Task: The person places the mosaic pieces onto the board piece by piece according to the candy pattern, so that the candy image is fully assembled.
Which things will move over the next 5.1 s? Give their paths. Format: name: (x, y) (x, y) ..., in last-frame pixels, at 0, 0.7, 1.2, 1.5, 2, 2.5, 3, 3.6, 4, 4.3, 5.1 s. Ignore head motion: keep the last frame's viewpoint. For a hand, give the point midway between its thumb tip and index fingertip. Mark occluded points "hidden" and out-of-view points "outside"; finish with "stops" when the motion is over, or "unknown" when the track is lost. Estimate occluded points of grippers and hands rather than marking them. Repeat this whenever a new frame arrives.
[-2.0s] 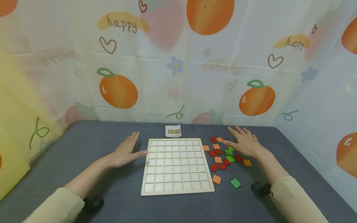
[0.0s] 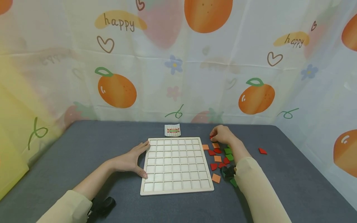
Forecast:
red quarter-circle mosaic piece: (213, 138) (212, 137) (207, 133) (202, 137) (196, 145) (197, 152) stops
right hand: (207, 138) (207, 137) (202, 133) (197, 136) (193, 145) (193, 149) (194, 151) (194, 152) (194, 151) (196, 144) (212, 132)

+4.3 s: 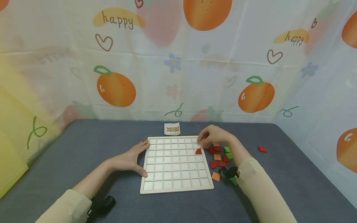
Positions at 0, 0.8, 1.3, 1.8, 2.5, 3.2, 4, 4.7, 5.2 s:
orange square mosaic piece: hidden (219, 137) (219, 137) (219, 137) (218, 136) (214, 134) (204, 143) (201, 156) (199, 157)
right hand: (196, 143) (212, 131) (213, 134) (214, 136) (214, 134) (209, 132) (200, 141) (196, 153) (195, 155)

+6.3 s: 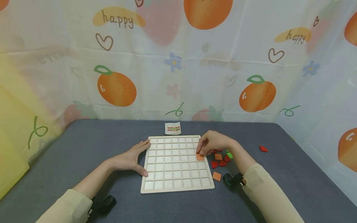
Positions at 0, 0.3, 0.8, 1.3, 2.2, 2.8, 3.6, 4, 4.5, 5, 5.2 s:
red quarter-circle mosaic piece: (212, 151) (212, 151) (212, 151) (212, 151) (211, 150) (210, 148) (203, 154) (202, 160) (202, 162) stops
right hand: (196, 152) (198, 143) (205, 141) (207, 148) (206, 151) (206, 147) (200, 153) (197, 158) (196, 160) stops

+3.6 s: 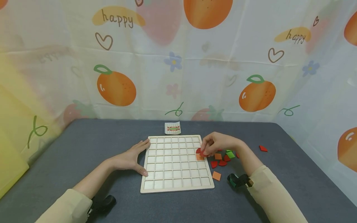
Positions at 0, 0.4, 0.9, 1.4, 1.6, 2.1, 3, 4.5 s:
red quarter-circle mosaic piece: (203, 154) (202, 159) (201, 162) stops
right hand: (200, 152) (197, 158) (196, 160) (196, 161) (196, 161) (197, 161) (199, 147) (214, 148)

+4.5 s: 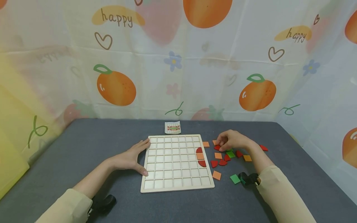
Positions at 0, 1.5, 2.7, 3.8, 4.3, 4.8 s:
red quarter-circle mosaic piece: (218, 147) (216, 144) (202, 153) (193, 163) stops
right hand: (214, 148) (213, 145) (198, 152) (189, 161) stops

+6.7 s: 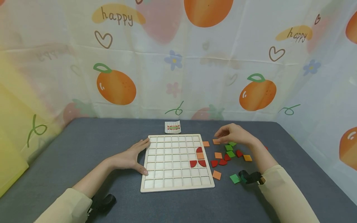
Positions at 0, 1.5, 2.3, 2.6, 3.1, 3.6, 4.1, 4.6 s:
red quarter-circle mosaic piece: hidden (262, 146) (256, 144) (247, 138) (229, 135) (206, 139) (198, 136) (192, 146)
right hand: (213, 139) (257, 147) (251, 144) (242, 139) (223, 135) (202, 138) (193, 135) (187, 143)

